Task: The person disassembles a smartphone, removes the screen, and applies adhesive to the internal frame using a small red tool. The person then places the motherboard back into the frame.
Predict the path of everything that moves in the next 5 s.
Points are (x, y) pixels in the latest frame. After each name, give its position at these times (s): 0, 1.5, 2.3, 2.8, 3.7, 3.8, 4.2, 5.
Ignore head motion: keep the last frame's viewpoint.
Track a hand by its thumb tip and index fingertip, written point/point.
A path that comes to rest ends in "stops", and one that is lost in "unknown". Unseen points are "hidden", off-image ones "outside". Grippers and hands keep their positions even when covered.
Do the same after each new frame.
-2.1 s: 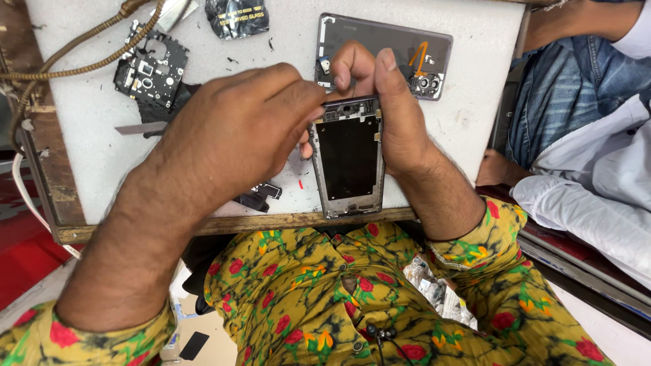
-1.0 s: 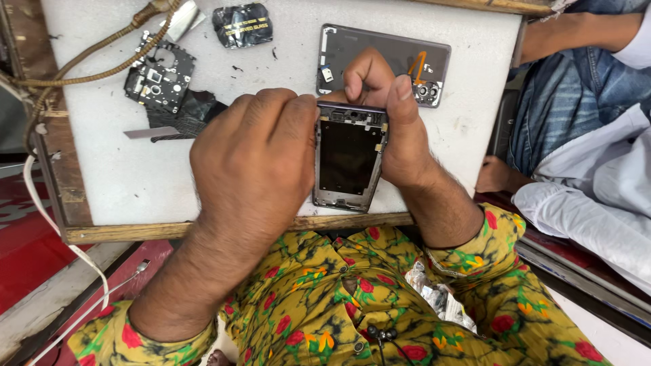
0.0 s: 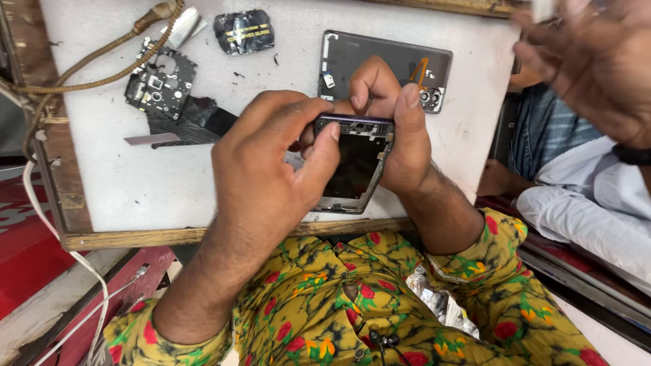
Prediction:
open smartphone frame: (351, 165) (348, 164) (348, 166) (349, 166) (369, 161) (375, 161) (383, 142) (386, 139)
left hand: (329, 126)/(322, 100) (317, 128)/(318, 103) (312, 130)/(319, 106) (312, 133)/(314, 112) (330, 205)/(304, 126) (275, 173)/(252, 136) (350, 267)/(346, 219) (372, 229)/(323, 121)
right hand: (421, 89)/(366, 111) (410, 90)/(362, 115) (409, 89)/(362, 113) (409, 89)/(364, 115) (446, 51)/(398, 90) (451, 49)/(405, 89) (467, 40)/(423, 93) (490, 53)/(437, 86)

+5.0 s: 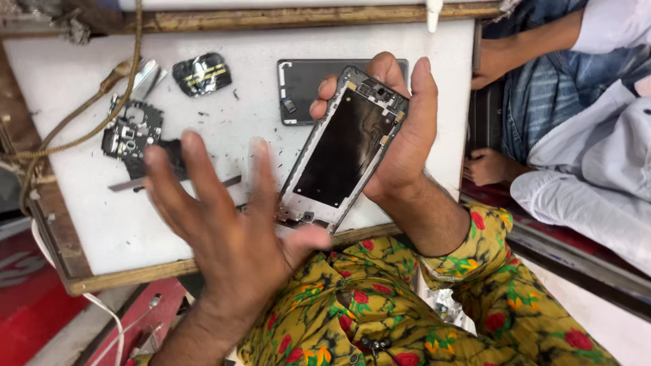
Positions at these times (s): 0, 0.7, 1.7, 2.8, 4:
open smartphone frame: (343, 149) (339, 147) (338, 146) (1, 181) (308, 267)
left hand: (336, 238)/(273, 144) (326, 253)/(294, 179) (331, 217)/(308, 165) (4, 314)/(101, 166) (243, 249)/(205, 207)
right hand: (424, 55)/(379, 93) (431, 61)/(383, 83) (446, 71)/(386, 91) (257, 203)/(252, 204) outside/(307, 262)

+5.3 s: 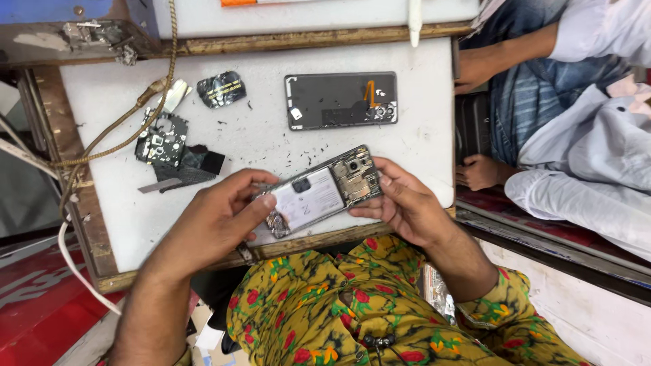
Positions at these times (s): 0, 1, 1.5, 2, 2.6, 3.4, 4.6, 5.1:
black motherboard cover plate: (163, 140) (163, 140) (163, 140) (173, 139) (175, 140) (153, 211) (158, 297) (215, 257)
small black speaker module: (245, 252) (246, 229) (247, 218) (261, 231) stops
left hand: (272, 204)/(279, 187) (290, 210)/(282, 191) (265, 238)/(248, 209) (183, 151)/(139, 121) (166, 169)/(158, 156) (170, 218)/(150, 208) (232, 294)/(151, 248) (260, 256)/(224, 230)
right hand: (386, 176)/(359, 161) (460, 181)/(455, 164) (420, 146)/(416, 169) (442, 155)/(432, 170) (453, 153)/(459, 139) (192, 195)/(191, 185) (274, 271)/(272, 265) (277, 240)/(276, 228)

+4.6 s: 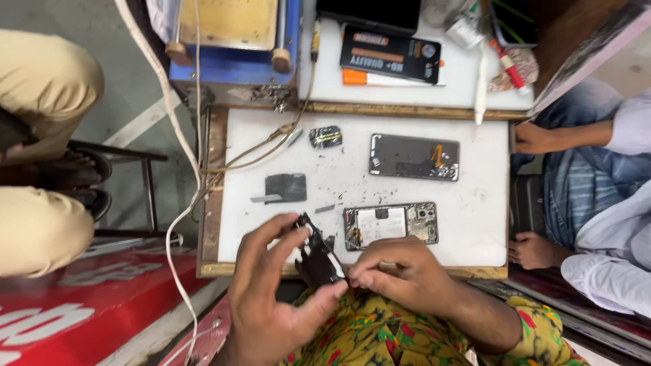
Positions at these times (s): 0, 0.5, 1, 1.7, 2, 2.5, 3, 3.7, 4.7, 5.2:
black motherboard cover plate: (317, 254) (344, 243) (357, 229) (472, 229) (471, 230) (463, 229) (450, 230) stops
left hand: (337, 283)/(301, 230) (353, 265)/(341, 233) (374, 270)/(331, 208) (453, 264)/(455, 229) (449, 265)/(453, 230) (450, 263)/(456, 230) (416, 260)/(434, 244) (421, 268)/(436, 255) (439, 264)/(432, 228) (434, 265)/(431, 227)
right hand: (362, 280)/(358, 278) (368, 255)/(368, 246) (549, 303)/(521, 297) (539, 244)/(538, 243) (481, 257)/(480, 250) (455, 263)/(458, 251) (446, 262)/(457, 254) (439, 264)/(454, 221) stops

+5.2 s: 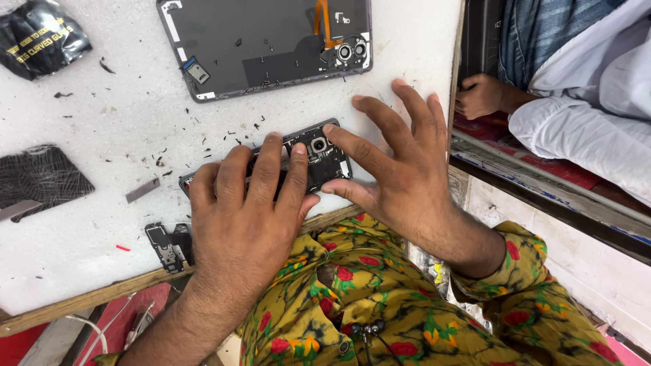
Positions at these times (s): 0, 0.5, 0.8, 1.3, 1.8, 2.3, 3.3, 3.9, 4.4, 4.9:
red and white screwdriver: hidden hidden hidden hidden hidden hidden hidden hidden outside (116, 190)
left hand: (315, 203)/(296, 153) (314, 197)/(296, 149) (313, 196)/(294, 152) (190, 266)/(125, 243) (85, 255)/(42, 239) outside unknown
right hand: (323, 196)/(329, 132) (339, 185)/(330, 133) (353, 170)/(332, 134) (342, 176)/(336, 128) (345, 169)/(344, 124) (382, 200)/(381, 195) (376, 180)/(373, 163) (369, 183)/(366, 166) (342, 194)/(336, 172) (336, 191)/(331, 171)

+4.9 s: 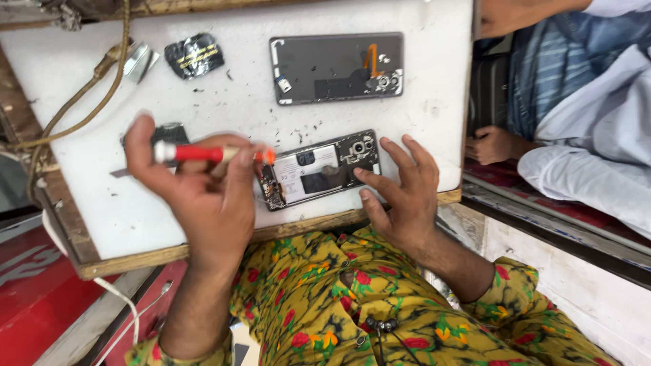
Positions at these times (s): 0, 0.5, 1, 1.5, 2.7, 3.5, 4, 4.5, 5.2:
red and white screwdriver: (214, 154) (264, 91) (262, 115) (291, 121) (302, 132) (349, 138) (361, 153) (352, 141) hidden
left hand: (244, 150)/(171, 130) (282, 88)/(235, 53) (283, 109)/(231, 73) (308, 124)/(267, 86) (322, 131)/(289, 103) (353, 170)/(390, 146) (361, 169)/(393, 139) (350, 161)/(381, 136) (342, 144)/(366, 125)

